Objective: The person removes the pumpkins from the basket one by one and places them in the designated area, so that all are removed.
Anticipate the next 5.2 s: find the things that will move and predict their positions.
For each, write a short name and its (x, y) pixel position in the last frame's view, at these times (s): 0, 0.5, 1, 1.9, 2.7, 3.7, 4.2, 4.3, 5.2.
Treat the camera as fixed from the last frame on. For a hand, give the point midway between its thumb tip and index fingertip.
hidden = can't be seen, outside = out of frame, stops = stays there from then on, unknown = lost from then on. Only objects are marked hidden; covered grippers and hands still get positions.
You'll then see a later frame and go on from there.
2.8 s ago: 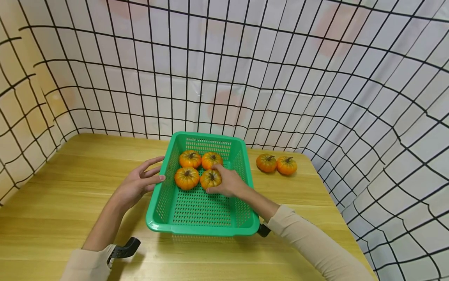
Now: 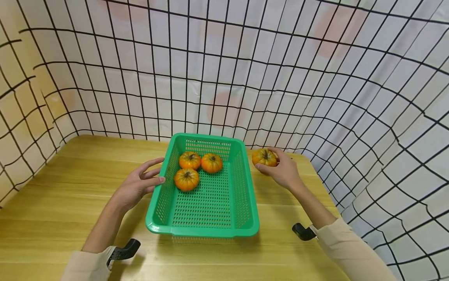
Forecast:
small orange pumpkin: (265, 158) (270, 170) (272, 180) stops
right hand: (266, 156) (271, 168) (274, 176) (273, 177) (273, 177) (275, 170) (272, 156) (269, 154) (228, 146)

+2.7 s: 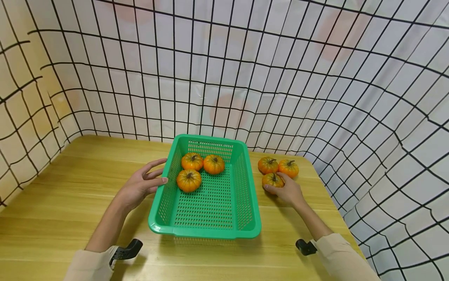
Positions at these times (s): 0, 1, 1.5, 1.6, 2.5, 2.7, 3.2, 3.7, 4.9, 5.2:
right hand: (275, 179) (277, 173) (274, 158) (272, 156) (231, 148) (221, 149) (206, 154) (196, 160) (190, 172) (190, 174)

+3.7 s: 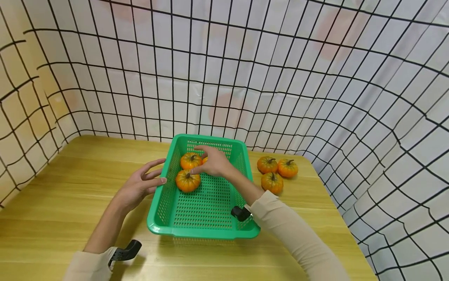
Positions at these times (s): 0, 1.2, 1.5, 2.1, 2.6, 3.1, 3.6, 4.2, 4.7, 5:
small orange pumpkin: (188, 181) (188, 181) (188, 181) (187, 180) (187, 180) (187, 180) (187, 180) (192, 175) (201, 166) (207, 164)
right hand: (196, 160) (189, 172) (189, 174) (188, 176) (188, 178) (188, 178) (188, 177) (193, 172) (201, 166) (207, 164)

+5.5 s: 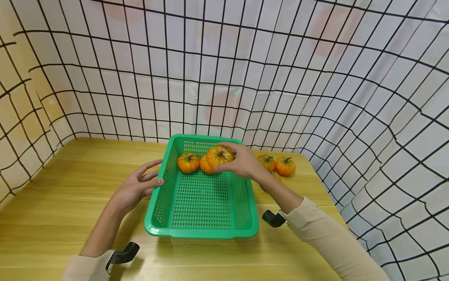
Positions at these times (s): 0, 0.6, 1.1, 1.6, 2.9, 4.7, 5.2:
small orange pumpkin: (220, 158) (239, 156) (253, 156) (272, 159) (299, 176) hidden hidden
right hand: (219, 156) (239, 153) (255, 153) (273, 155) (299, 172) unknown

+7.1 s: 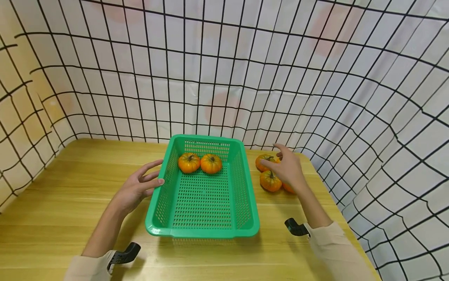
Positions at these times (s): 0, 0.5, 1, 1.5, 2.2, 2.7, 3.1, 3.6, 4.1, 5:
right hand: (270, 152) (253, 147) (232, 145) (218, 143) (212, 145) (213, 148) (213, 151) (213, 156) (211, 160) (211, 160)

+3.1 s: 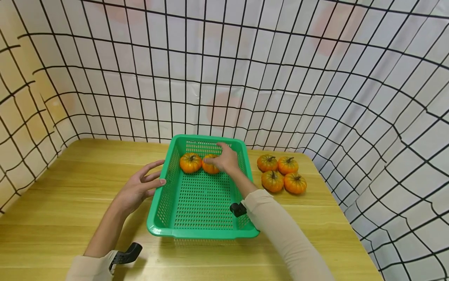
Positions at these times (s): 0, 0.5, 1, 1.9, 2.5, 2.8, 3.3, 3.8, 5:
small orange pumpkin: (213, 164) (213, 164) (212, 164) (212, 164) (213, 164) (212, 163) (212, 162) (212, 161) (217, 150)
right hand: (214, 151) (214, 156) (212, 160) (213, 160) (213, 160) (212, 161) (213, 159) (213, 157) (217, 147)

